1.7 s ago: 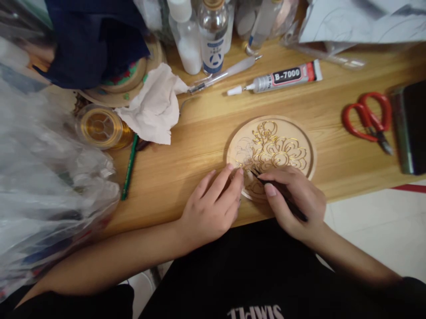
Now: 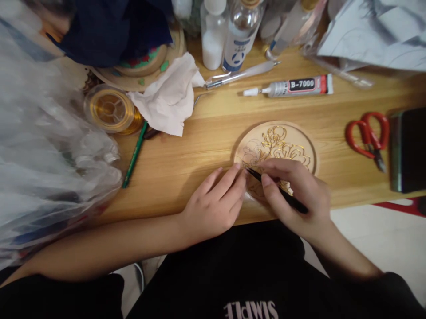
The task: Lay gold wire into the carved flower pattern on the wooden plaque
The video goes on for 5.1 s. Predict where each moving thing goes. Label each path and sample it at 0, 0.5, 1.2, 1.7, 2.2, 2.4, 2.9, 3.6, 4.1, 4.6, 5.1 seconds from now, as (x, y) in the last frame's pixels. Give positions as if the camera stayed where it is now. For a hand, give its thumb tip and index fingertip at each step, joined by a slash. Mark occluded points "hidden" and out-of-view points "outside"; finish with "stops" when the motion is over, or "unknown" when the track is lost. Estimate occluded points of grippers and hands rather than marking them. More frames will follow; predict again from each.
black tweezers: (277, 190) (275, 190) (287, 180) (289, 169) (281, 160) (278, 158) (270, 152) (272, 154) (274, 156) (275, 160) (280, 164)
right hand: (265, 181)/(262, 168) (260, 181)/(258, 168) (268, 183)/(265, 172) (280, 171)/(266, 178) (272, 168)/(261, 172) (269, 164)/(259, 172) (257, 163)/(248, 168) unknown

